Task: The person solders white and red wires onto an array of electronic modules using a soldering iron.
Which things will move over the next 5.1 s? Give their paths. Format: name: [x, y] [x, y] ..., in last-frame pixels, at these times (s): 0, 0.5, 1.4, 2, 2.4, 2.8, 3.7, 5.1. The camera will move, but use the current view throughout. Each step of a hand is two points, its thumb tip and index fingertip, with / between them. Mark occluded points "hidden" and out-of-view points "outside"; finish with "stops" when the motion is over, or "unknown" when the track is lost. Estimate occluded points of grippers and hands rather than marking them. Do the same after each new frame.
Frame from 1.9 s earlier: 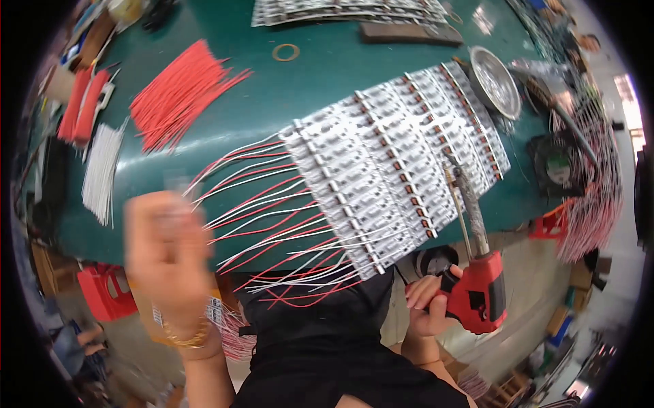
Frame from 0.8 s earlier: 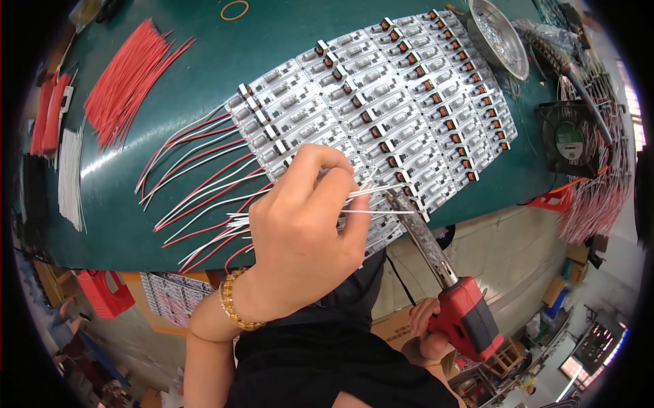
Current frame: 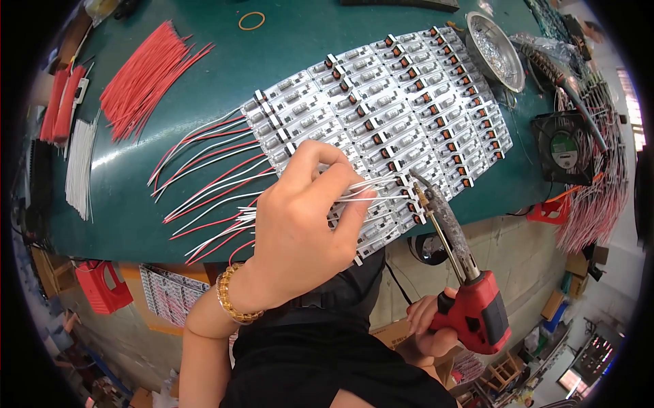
red and black soldering iron gun: [473, 286] [486, 286] [456, 282] [463, 286] [454, 275] [461, 284] [455, 267] [459, 261]
small bunch of white wires: [322, 199] [237, 183] [316, 195] [315, 195] [310, 182] [313, 182] [299, 164] [282, 147]
left hand: [364, 195]/[351, 188] [265, 162]/[263, 166] [349, 188]/[345, 182] [345, 184]/[342, 179] [342, 173]/[339, 169] [341, 174]/[339, 171] [333, 162]/[324, 152] [319, 143]/[307, 138]
right hand: [450, 346]/[445, 278] [462, 342]/[457, 281] [444, 335]/[432, 291] [438, 349]/[435, 279] [419, 318]/[420, 304] [436, 339]/[430, 289] [432, 331]/[418, 298] [442, 330]/[434, 261]

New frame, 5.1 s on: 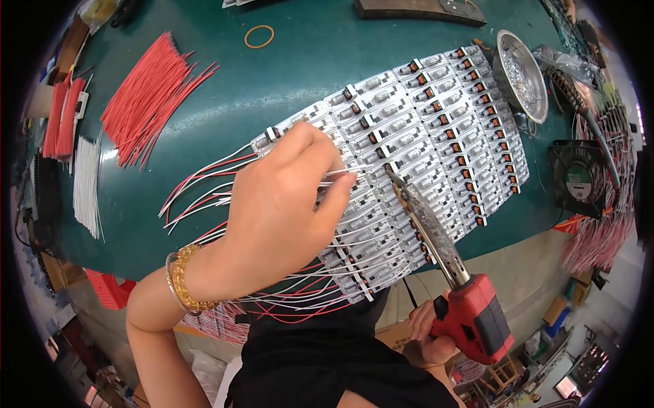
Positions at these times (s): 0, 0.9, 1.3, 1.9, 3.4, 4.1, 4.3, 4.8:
red and black soldering iron gun: [465, 290] [465, 288] [460, 275] [466, 283] [465, 262] [458, 250] [451, 256] [468, 267]
small bunch of white wires: [301, 184] [298, 189] [294, 175] [300, 174] [290, 162] [280, 134] [280, 133] [271, 134]
left hand: [339, 180]/[328, 176] [344, 186]/[336, 181] [338, 169]/[336, 166] [344, 170]/[339, 166] [337, 161]/[328, 153] [329, 139]/[321, 142] stops
right hand: [442, 354]/[442, 285] [456, 331]/[439, 287] [448, 343]/[440, 277] [427, 330]/[446, 282] [425, 326]/[445, 267] [430, 326]/[433, 264] [414, 304]/[419, 280] [413, 309]/[424, 287]

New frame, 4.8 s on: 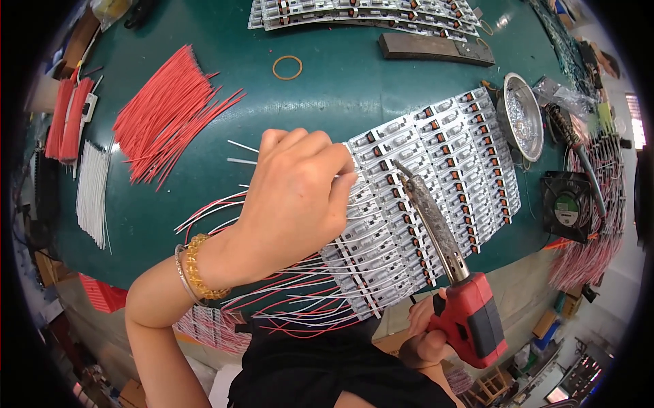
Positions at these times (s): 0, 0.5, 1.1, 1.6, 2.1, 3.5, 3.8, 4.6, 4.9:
red and black soldering iron gun: [463, 288] [457, 257] [468, 260] [546, 209] [498, 249] [483, 255] [509, 251] [501, 279] [505, 279]
small bunch of white wires: [296, 166] [301, 155] [302, 151] hidden hidden hidden hidden hidden hidden
single white wire: hidden hidden hidden hidden [94, 180] [291, 155] [297, 155] [292, 159] [292, 159]
small bunch of red wires: hidden hidden hidden hidden hidden hidden hidden [193, 90] [115, 85]
left hand: [349, 177]/[347, 178] [345, 163]/[342, 159] [347, 162]/[346, 158] [323, 159]/[307, 139] [102, 179]/[99, 184] [340, 152]/[332, 150] [345, 152]/[339, 144] [192, 109]/[186, 110] [119, 81]/[146, 67]
right hand: [412, 325]/[422, 305] [427, 326]/[444, 272] [451, 324]/[449, 278] [511, 288]/[530, 266] [473, 307]/[486, 269] [467, 325]/[465, 264] [485, 319]/[481, 255] [471, 334]/[473, 274] [472, 329]/[481, 271]

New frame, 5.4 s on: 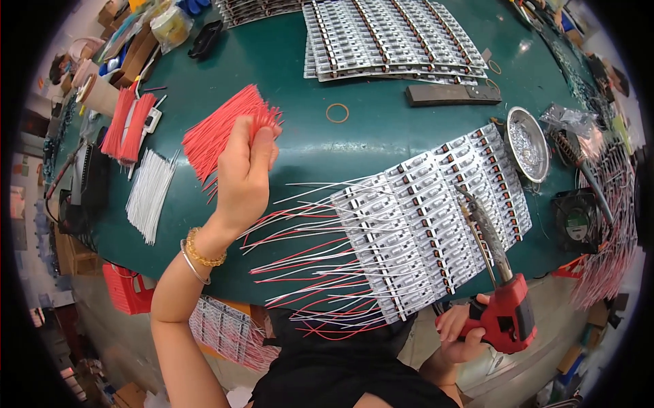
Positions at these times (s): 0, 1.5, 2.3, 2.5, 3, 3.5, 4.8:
red and black soldering iron gun: [508, 288] [472, 276] [483, 285] [478, 289] [464, 295] [464, 292] [467, 313]
small bunch of red wires: [262, 131] [348, 183] [350, 185] [352, 193] [353, 193] [352, 192] [358, 206]
left hand: [253, 124]/[268, 130] [373, 184]/[358, 181] [375, 187]/[364, 180] [379, 197]/[369, 189] [378, 197]/[370, 189] [378, 197]/[369, 187] [381, 211]/[379, 202]
right hand: [483, 337]/[483, 287] [469, 336]/[457, 298] [471, 341]/[459, 291] [471, 345]/[459, 295] [428, 346]/[446, 311] [430, 326]/[432, 311] [427, 348]/[435, 340]

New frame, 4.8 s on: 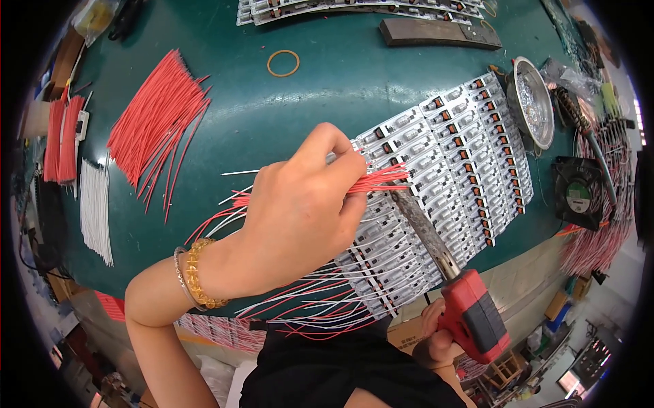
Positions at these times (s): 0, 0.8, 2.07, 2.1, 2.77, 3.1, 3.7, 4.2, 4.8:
red and black soldering iron gun: [459, 285] [482, 293] [477, 297] [479, 300] [464, 302] [458, 302] [470, 302] [469, 306] [466, 315]
small bunch of red wires: [322, 188] [328, 201] [317, 183] [319, 183] [329, 210] [325, 211] [327, 209] [332, 221] [332, 220]
left hand: [353, 191]/[349, 181] [352, 197]/[348, 185] [350, 183]/[351, 174] [353, 184]/[353, 177] [366, 210]/[358, 201] [361, 208]/[356, 203] [360, 205]/[357, 203] [369, 221]/[362, 219] [368, 224]/[362, 218]
right hand: [419, 326]/[427, 313] [457, 351]/[456, 286] [434, 344]/[450, 291] [438, 345]/[451, 291] [453, 361]/[442, 315] [426, 340]/[425, 336] [439, 347]/[442, 303] [442, 358]/[445, 303] [434, 363]/[432, 327]

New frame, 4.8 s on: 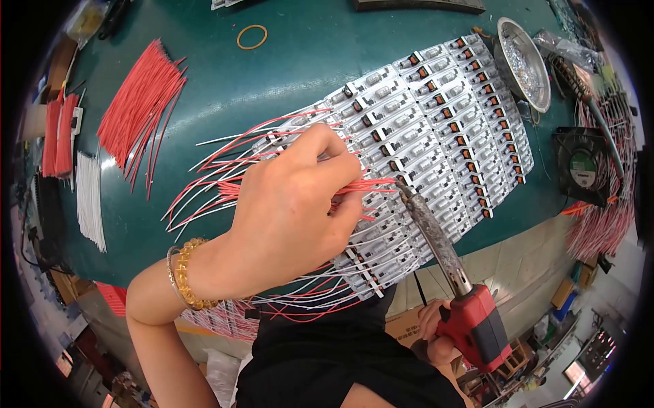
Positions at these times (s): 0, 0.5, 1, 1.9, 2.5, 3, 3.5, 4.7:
red and black soldering iron gun: [468, 300] [476, 298] [458, 293] [474, 303] [470, 305] [479, 313] [463, 311] [454, 301]
small bunch of red wires: [309, 188] [318, 199] [323, 202] [328, 209] [327, 211] [331, 224] stops
left hand: [348, 193]/[340, 185] [350, 198]/[343, 196] [360, 201]/[354, 199] [366, 217]/[359, 210] [361, 212]/[358, 211] [366, 237]/[361, 233] [367, 224]/[366, 221] [370, 220]/[363, 219]
right hand: [433, 353]/[432, 314] [445, 352]/[449, 292] [414, 323]/[421, 325] [455, 353]/[444, 303] [444, 329]/[441, 308] [456, 362]/[448, 306] [419, 338]/[427, 332] [419, 325]/[418, 322]

